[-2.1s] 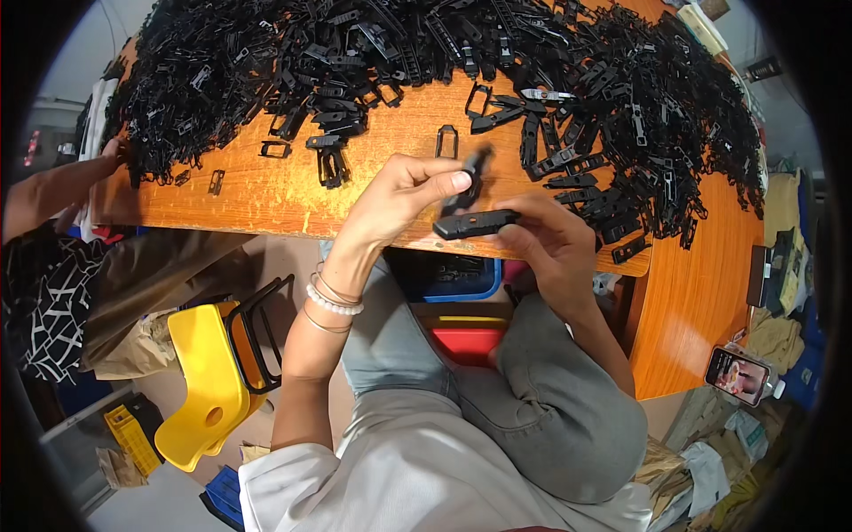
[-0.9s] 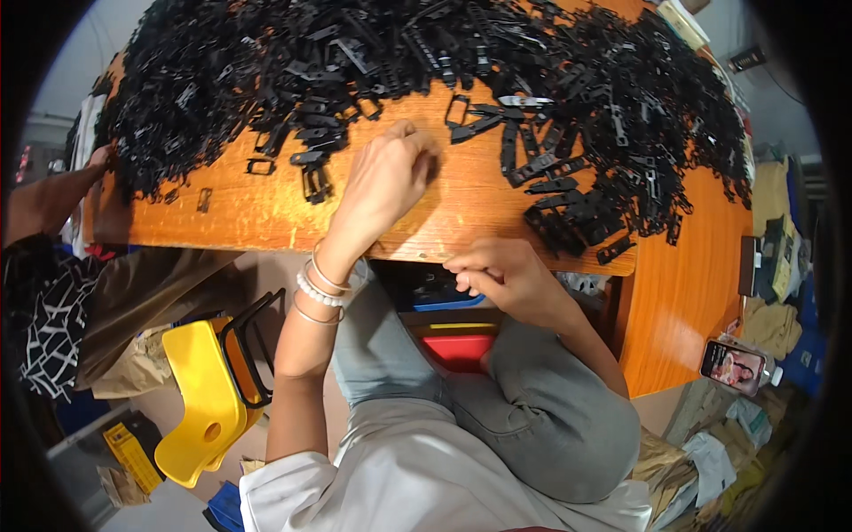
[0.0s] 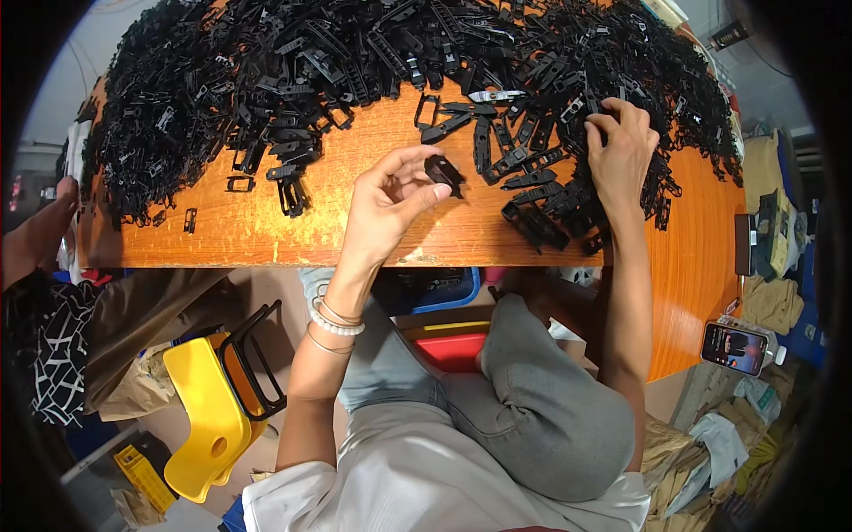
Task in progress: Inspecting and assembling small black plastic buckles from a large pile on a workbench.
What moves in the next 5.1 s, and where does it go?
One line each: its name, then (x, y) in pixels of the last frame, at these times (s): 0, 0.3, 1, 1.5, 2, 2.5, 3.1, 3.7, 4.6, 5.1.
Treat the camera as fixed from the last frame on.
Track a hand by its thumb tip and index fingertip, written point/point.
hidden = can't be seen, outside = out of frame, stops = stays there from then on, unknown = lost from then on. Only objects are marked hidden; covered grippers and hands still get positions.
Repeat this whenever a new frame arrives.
black plastic buckle frame: (443, 173) (465, 182) (478, 197) (473, 201) (531, 165) (491, 185) (477, 185) (477, 182) (472, 200) (455, 222)
flat black buckle plate: (446, 128) (446, 128) (446, 128) (446, 128) (448, 120) (460, 178) (473, 179) hidden hidden hidden
black plastic buckle lever: hidden hidden hidden hidden hidden hidden hidden hidden (467, 170) (457, 206)
left hand: (444, 192)/(438, 150) (461, 200)/(459, 157) (472, 213)/(471, 172) (458, 205)/(460, 168) (433, 146)/(435, 128) (432, 188)/(468, 168) (447, 162)/(468, 204) (465, 155)/(461, 173) (456, 185)/(468, 172) (458, 241)/(460, 205)
right hand: (593, 121)/(596, 115) (526, 152)/(522, 141) (497, 184)/(490, 175) (491, 219)/(483, 195) (557, 179)/(545, 168) (516, 190)/(510, 180) (507, 191)/(501, 184) (499, 196)/(492, 177) (500, 200)/(497, 177) (486, 221)/(485, 184)

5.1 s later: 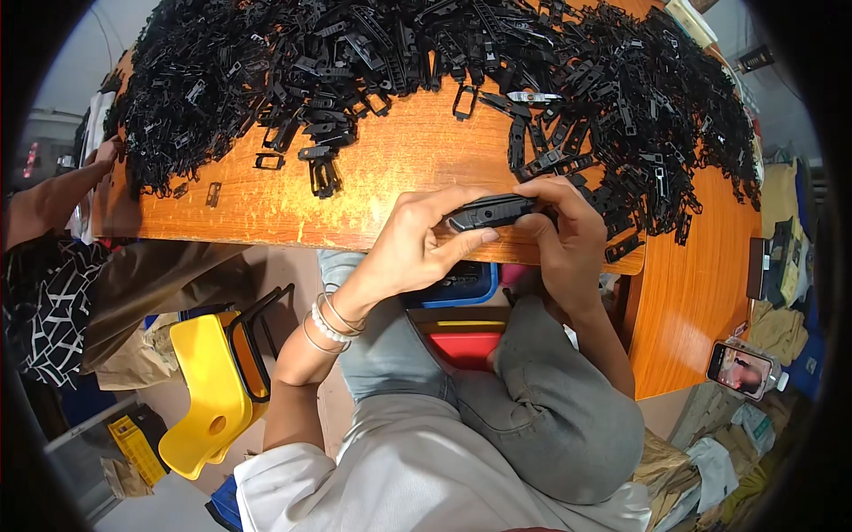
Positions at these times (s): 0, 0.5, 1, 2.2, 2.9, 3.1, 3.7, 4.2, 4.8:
black plastic buckle frame: (465, 101) (464, 97) (462, 117) (503, 208) (613, 160) (618, 155) (544, 196) (539, 190) (540, 188)
flat black buckle plate: (516, 145) (516, 145) (516, 145) (516, 145) (515, 129) (529, 160) (530, 192) (527, 183) hidden
left hand: (489, 235)/(493, 199) (475, 116)/(465, 107) (454, 132)/(450, 115) (497, 192)/(540, 193) (528, 139)/(507, 134) (537, 175)/(520, 162) (519, 202)/(525, 179) (515, 202)/(520, 170) (530, 166)/(528, 205)
right hand: (517, 218)/(518, 182) (486, 250)/(474, 242) (629, 126)/(626, 110) (542, 213)/(526, 197) (628, 184)/(619, 170) (628, 182)/(624, 171) (579, 188)/(562, 188) (570, 193)/(558, 196) (553, 194)/(544, 182)

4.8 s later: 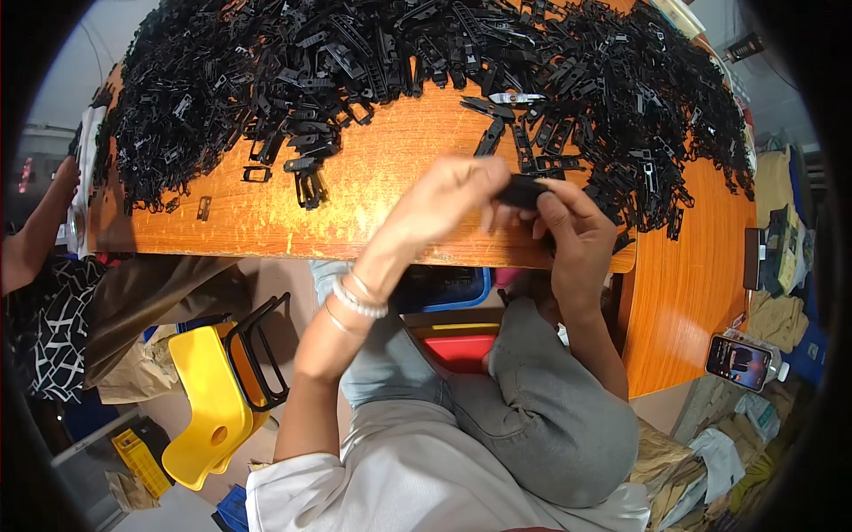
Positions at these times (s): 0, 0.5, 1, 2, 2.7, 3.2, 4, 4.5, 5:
black plastic buckle frame: (523, 193) (510, 192) (499, 190) (476, 219) (475, 221) (465, 240) hidden hidden hidden
black plastic buckle frame: (317, 188) (317, 188) (317, 188) (317, 188) (317, 188) (317, 188) (306, 187) (373, 184) (490, 215)
black plastic buckle lever: hidden hidden (442, 110) (460, 201) (469, 198) (461, 229) hidden hidden hidden
left hand: (513, 170)/(513, 209) (463, 65)/(443, 58) (428, 103)/(426, 107) (459, 173)/(476, 183) (473, 236)/(477, 194) (469, 265)/(473, 220) (307, 190)/(293, 191) (382, 201)/(374, 196) (472, 189)/(501, 203)
right hand: (538, 196)/(529, 184) (540, 197)/(530, 189) (529, 196)/(520, 184) (509, 217)/(503, 194) (511, 208)/(509, 172) (497, 232)/(489, 209) (495, 241)/(490, 237) (604, 157)/(608, 156) (535, 208)/(525, 198)

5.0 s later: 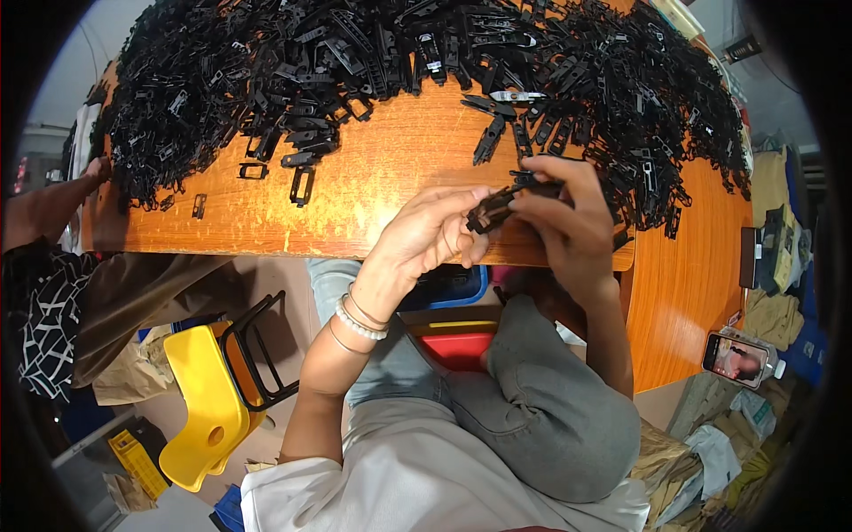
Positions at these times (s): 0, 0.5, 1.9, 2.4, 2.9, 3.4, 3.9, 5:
black plastic buckle frame: (493, 210) (488, 215) (510, 176) (485, 189) (495, 178) (498, 189) (475, 223) (464, 232)
flat black buckle plate: (489, 140) (489, 140) (489, 169) (473, 184) hidden hidden hidden hidden
black plastic buckle lever: hidden hidden hidden hidden hidden (470, 128) (475, 200) (468, 217)
left hand: (475, 184)/(503, 199) (480, 186)/(498, 210) (472, 182)/(477, 167) (504, 198)/(499, 205) (465, 49)/(445, 37) (455, 146)/(454, 117) (444, 242)/(476, 178) (455, 254)/(461, 208)
right hand: (538, 203)/(528, 193) (518, 224)/(507, 212) (542, 179)/(522, 189) (520, 198)/(514, 184) (532, 189)/(517, 176) (533, 193)/(521, 173) (518, 222)/(516, 201) (505, 231)/(493, 203)

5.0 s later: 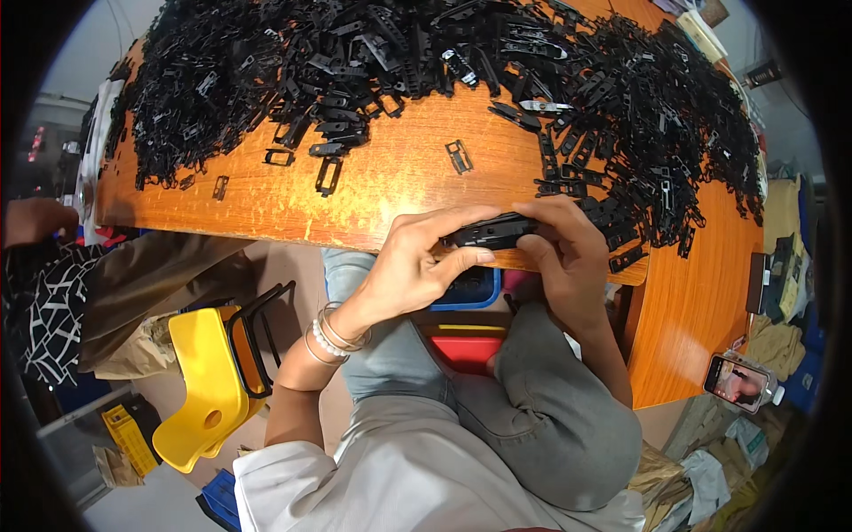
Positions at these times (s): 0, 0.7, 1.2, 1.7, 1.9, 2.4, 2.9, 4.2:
black plastic buckle frame: (328, 176) (358, 171) (438, 208) (461, 211) (514, 197) (571, 171) (531, 194) (528, 185)
flat black buckle plate: (514, 116) (514, 116) (514, 116) (514, 116) (514, 116) (513, 133) (514, 189) hidden
small metal spring clip: (459, 157) (463, 158) (448, 204) hidden hidden hidden hidden hidden
left hand: (480, 255)/(489, 211) (360, 181)/(353, 174) (439, 222)/(440, 183) (454, 223)/(455, 175) (489, 176)/(492, 165) (495, 136)/(502, 121) (506, 198)/(518, 195) (501, 129)/(493, 118)
right hand: (530, 237)/(521, 209) (493, 191)/(479, 174) (465, 223)/(461, 209) (480, 228)/(468, 212) (523, 220)/(521, 205) (592, 190)/(583, 178) (562, 198)/(550, 197) (555, 199)/(549, 182)

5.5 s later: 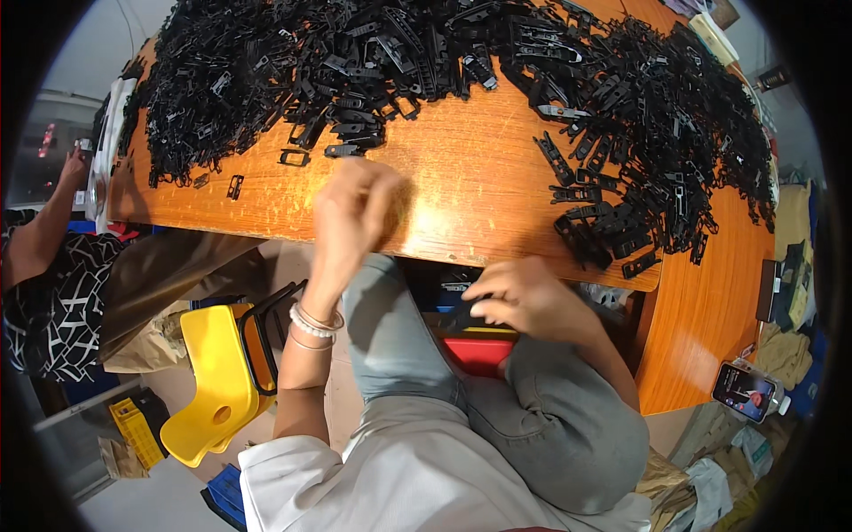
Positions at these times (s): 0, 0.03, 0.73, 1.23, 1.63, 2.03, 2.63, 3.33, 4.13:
black plastic buckle frame: (343, 150) (347, 151) (435, 180) (521, 198) (534, 233) (528, 229) (528, 207) (534, 207) (600, 178)
left hand: (401, 190)/(397, 177) (374, 170)/(364, 156) (434, 195)/(422, 173) (514, 215)/(524, 181) (517, 204)/(551, 222) (515, 203)/(542, 219) (513, 218)/(527, 180) (523, 220)/(529, 183) (536, 137)/(525, 142)
right hand: (488, 296)/(478, 286) (479, 311)/(469, 302) (643, 176)/(645, 172) (616, 174)/(614, 172) (554, 215)/(554, 207) (545, 220)/(541, 207) (530, 238)/(538, 221) (551, 235)/(552, 216) (618, 192)/(611, 178)

